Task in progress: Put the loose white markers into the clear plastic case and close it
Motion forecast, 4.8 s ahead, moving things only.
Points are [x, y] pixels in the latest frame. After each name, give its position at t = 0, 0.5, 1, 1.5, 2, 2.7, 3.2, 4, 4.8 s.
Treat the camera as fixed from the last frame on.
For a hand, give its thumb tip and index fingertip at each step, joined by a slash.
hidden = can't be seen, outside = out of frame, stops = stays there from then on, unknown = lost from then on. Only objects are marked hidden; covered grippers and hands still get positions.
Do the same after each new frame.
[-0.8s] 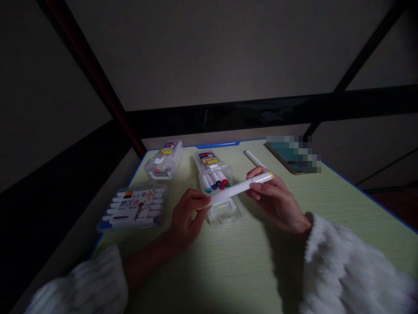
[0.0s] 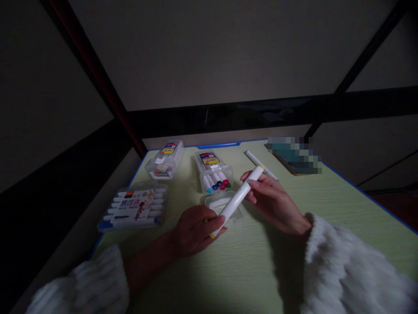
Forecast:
white marker with yellow ends: [237, 201] [234, 214] [231, 225] [226, 230] [221, 221] [216, 208] [215, 203] [216, 197] [208, 179]
left hand: [225, 229]/[224, 223] [226, 246]/[230, 243] [231, 254]/[238, 251] [235, 256]/[236, 262] [227, 247]/[232, 242] [222, 225]/[226, 221] [218, 218]/[225, 212] [220, 226]/[224, 223] [215, 213]/[222, 207]
right hand: [248, 181]/[242, 180] [240, 188]/[234, 195] [232, 196]/[232, 216] [225, 210]/[231, 226] [224, 214]/[230, 229] [226, 224]/[232, 231] [221, 244]/[240, 237] [220, 227]/[238, 234] [222, 213]/[228, 223]

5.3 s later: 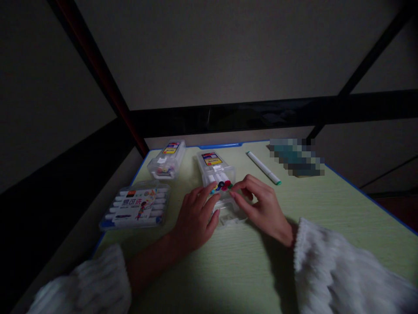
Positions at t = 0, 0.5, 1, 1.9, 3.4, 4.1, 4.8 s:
white marker with black ends: [218, 179] [218, 179] [218, 179] [220, 183] [249, 185] [244, 207] [228, 221]
left hand: [216, 208]/[221, 197] [216, 208]/[221, 199] [215, 208]/[221, 200] [215, 209]/[221, 201] [216, 212]/[228, 206] [230, 250]/[236, 241] [237, 260]/[236, 254]
right hand: [232, 194]/[230, 195] [220, 189]/[217, 177] [220, 189]/[216, 177] [227, 198]/[222, 189] [289, 168]/[275, 171] [259, 167]/[249, 170] [226, 193]/[218, 186]

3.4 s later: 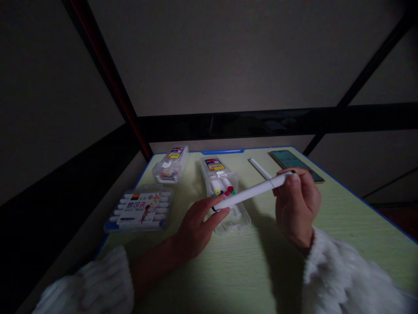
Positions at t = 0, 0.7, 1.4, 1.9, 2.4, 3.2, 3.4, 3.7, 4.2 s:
white marker with black ends: [253, 191] [248, 213] [233, 226] [227, 214] [226, 207] [225, 199] [225, 196] [225, 193] [224, 188]
left hand: [220, 216]/[232, 211] [234, 254]/[240, 246] [241, 265]/[240, 259] [239, 250]/[235, 238] [233, 238]/[232, 223] [226, 225]/[231, 211] [225, 223]/[230, 207] [222, 220]/[230, 202] [220, 219]/[231, 200]
right hand: [291, 175]/[278, 178] [263, 173]/[252, 176] [231, 198]/[222, 191] [227, 206]/[215, 201] [227, 205]/[214, 201] [231, 201]/[217, 200] [225, 218]/[215, 200] [225, 214]/[217, 199] [228, 203]/[220, 196]

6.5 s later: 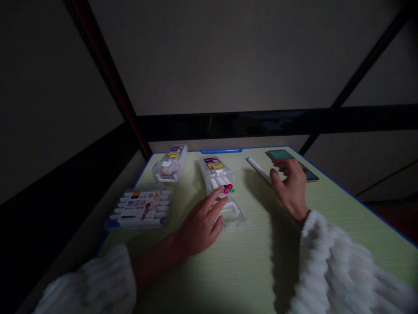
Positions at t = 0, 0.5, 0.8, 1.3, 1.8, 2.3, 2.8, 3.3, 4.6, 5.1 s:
white marker with green ends: [263, 173] [260, 174] [258, 175] [263, 166] [257, 159] [247, 163] [231, 179] [227, 186] [223, 186] [223, 187]
left hand: [219, 216]/[229, 200] [218, 216]/[230, 204] [219, 217]/[229, 206] [219, 217]/[229, 207] [219, 217]/[229, 209] [218, 216]/[229, 199] [218, 215]/[223, 189] [218, 215]/[222, 187] [219, 216]/[229, 191] [219, 215]/[228, 192]
right hand: [273, 170]/[270, 164] [262, 180]/[262, 173] [261, 181]/[261, 174] [262, 173]/[263, 165] [262, 171]/[259, 162] [257, 178]/[255, 170] [246, 192]/[243, 185] [243, 197]/[238, 190] [241, 197]/[236, 192] [238, 199]/[236, 194]

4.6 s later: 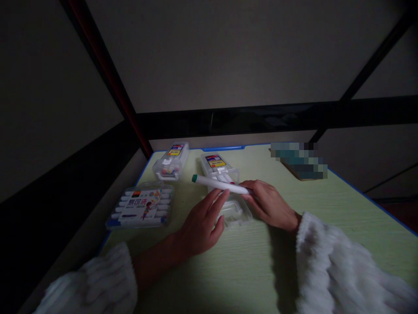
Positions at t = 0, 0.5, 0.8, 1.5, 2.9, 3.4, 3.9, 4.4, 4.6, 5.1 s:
white marker with green ends: [223, 186] [223, 186] [223, 186] [223, 186] [224, 187] [223, 187] [223, 187] [224, 191] [226, 190] [226, 197]
left hand: [221, 216]/[230, 190] [220, 215]/[230, 191] [220, 215]/[231, 191] [220, 216]/[233, 192] [222, 216]/[237, 198] [222, 216]/[236, 199] [222, 216]/[235, 201] [221, 217]/[225, 201] [218, 218]/[222, 198] [215, 224]/[217, 214]

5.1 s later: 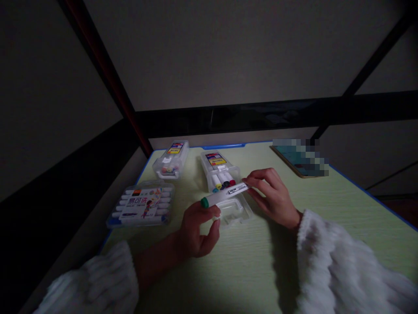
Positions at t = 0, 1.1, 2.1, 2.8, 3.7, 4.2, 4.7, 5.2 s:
white marker with green ends: [227, 194] [249, 242] [248, 217] [244, 210] [245, 208] stops
left hand: [216, 222]/[217, 212] [234, 244]/[244, 245] [228, 225]/[247, 215] [229, 228]/[252, 220] [235, 236]/[259, 234] [236, 233]/[256, 228] stops
right hand: [248, 189]/[239, 183] [243, 205]/[238, 204] [239, 197]/[232, 191] [239, 192]/[232, 187] [239, 191]/[232, 185] [239, 192]/[229, 186] [234, 197]/[228, 187] [234, 197]/[227, 188]

